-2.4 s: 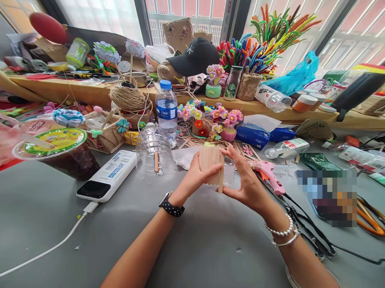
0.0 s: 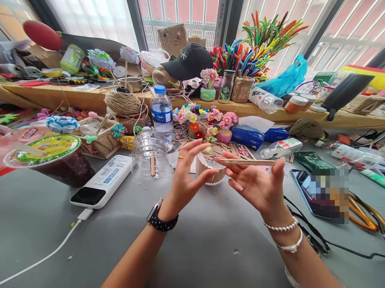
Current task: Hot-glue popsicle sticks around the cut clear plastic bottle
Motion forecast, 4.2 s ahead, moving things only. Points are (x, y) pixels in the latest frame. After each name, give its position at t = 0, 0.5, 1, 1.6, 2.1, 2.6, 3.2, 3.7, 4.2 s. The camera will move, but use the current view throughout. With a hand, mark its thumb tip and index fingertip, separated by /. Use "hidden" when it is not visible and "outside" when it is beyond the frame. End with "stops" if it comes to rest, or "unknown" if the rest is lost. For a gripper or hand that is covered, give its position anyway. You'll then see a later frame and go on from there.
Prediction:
wooden popsicle stick: (248, 162) (231, 175) (222, 181) (220, 188) (220, 187) (221, 185) (218, 186) (219, 187) (221, 188)
left hand: (214, 170)/(209, 147) (223, 177)/(220, 179) (213, 180)/(217, 178) (219, 188)/(223, 187) (220, 188)/(223, 186) (221, 185)/(223, 183) (217, 181)/(218, 193) (219, 184)/(220, 197) (221, 186)/(221, 200)
right hand: (282, 158)/(222, 154) (246, 172)/(237, 175) (235, 180)/(234, 189) (224, 191)/(219, 190) (223, 192)/(219, 190) (224, 191)/(220, 188) (224, 191)/(219, 185) (225, 191)/(219, 187) (227, 192)/(221, 189)

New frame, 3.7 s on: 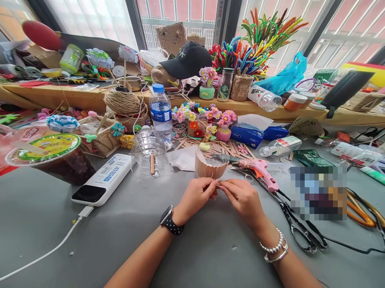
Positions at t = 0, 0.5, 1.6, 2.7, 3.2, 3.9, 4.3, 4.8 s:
right hand: (223, 188)/(218, 185) (225, 189)/(219, 187) (224, 189)/(218, 186) (222, 190)/(215, 186) (225, 186)/(220, 186) (223, 190)/(216, 186) (230, 183)/(223, 181) (224, 188)/(219, 189)

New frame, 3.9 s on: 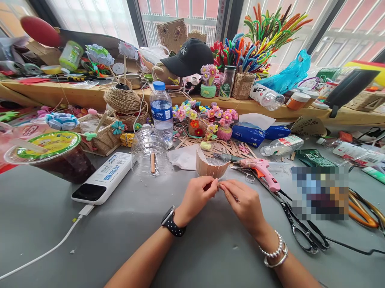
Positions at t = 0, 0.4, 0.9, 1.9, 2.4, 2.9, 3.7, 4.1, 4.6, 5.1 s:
wooden popsicle stick: (220, 185) (224, 185) (220, 186) (222, 183) (210, 171) (217, 179) (219, 186) (220, 185) (218, 188) (216, 187)
left hand: (217, 181)/(217, 194) (216, 179)/(215, 193) (221, 182)/(219, 196) (214, 178)/(210, 197) (201, 169)/(199, 188) (209, 176)/(204, 193) (215, 180)/(209, 197) (215, 179)/(208, 197) (217, 182)/(212, 199) (215, 180)/(209, 198)
right hand: (225, 189)/(217, 186) (231, 182)/(225, 180) (226, 187)/(221, 188) (254, 176)/(251, 187) (229, 184)/(227, 184) (230, 184)/(228, 172) (224, 193)/(217, 186) (230, 185)/(225, 182) (221, 190)/(216, 191) (221, 194)/(216, 191)

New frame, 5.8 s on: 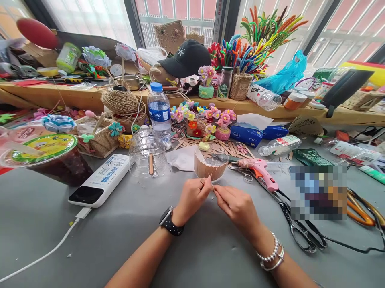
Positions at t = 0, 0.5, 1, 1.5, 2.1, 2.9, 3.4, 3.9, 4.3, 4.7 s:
wooden popsicle stick: (213, 187) (213, 186) (213, 187) (213, 186) (213, 184) (213, 182) (213, 182) (213, 183) (211, 185) (210, 178)
right hand: (218, 194)/(213, 190) (220, 191)/(212, 188) (219, 194)/(213, 191) (220, 192)/(213, 187) (222, 191)/(216, 187) (224, 190)/(216, 185) (226, 188)/(219, 184) (223, 188)/(222, 194) (219, 193)/(221, 202) (219, 193)/(217, 203)

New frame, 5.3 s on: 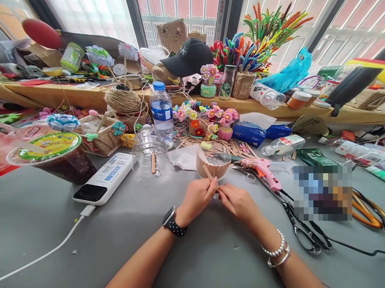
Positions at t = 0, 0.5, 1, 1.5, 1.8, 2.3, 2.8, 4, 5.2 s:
wooden popsicle stick: (212, 180) (213, 181) (212, 181) (212, 181) (212, 181) (214, 185) (193, 171) (194, 172) (195, 176)
left hand: (216, 180)/(213, 197) (216, 180)/(214, 198) (214, 177)/(208, 197) (215, 178)/(210, 199) (215, 178)/(208, 198) (218, 181)/(210, 199) (199, 168)/(204, 182) (201, 167)/(205, 182) (207, 174)/(213, 170)
right hand: (220, 193)/(217, 198) (220, 191)/(218, 201) (221, 188)/(219, 198) (220, 190)/(219, 198) (222, 190)/(220, 198) (229, 181)/(228, 197) (234, 182)/(236, 188) (216, 200)/(213, 196) (231, 181)/(222, 180)

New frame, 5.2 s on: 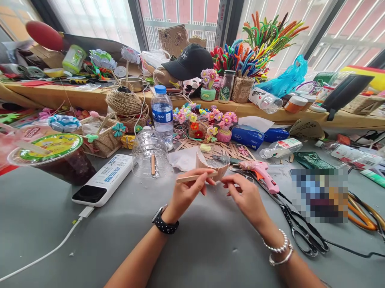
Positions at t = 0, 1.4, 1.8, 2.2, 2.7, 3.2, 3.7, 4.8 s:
wooden popsicle stick: (196, 178) (217, 193) (219, 191) (221, 190) stops
pink hot glue gun: (260, 170) (273, 172) (266, 177) (261, 178) (255, 179) stops
left hand: (207, 176)/(213, 173) (216, 194)/(220, 193) (213, 194)/(219, 188) (216, 192)/(218, 185) (217, 191)/(220, 181) stops
right hand: (230, 184)/(222, 183) (266, 181)/(276, 182) (266, 187)/(272, 187) (260, 189)/(267, 186) (257, 189)/(263, 184) (258, 190)/(261, 183) stops

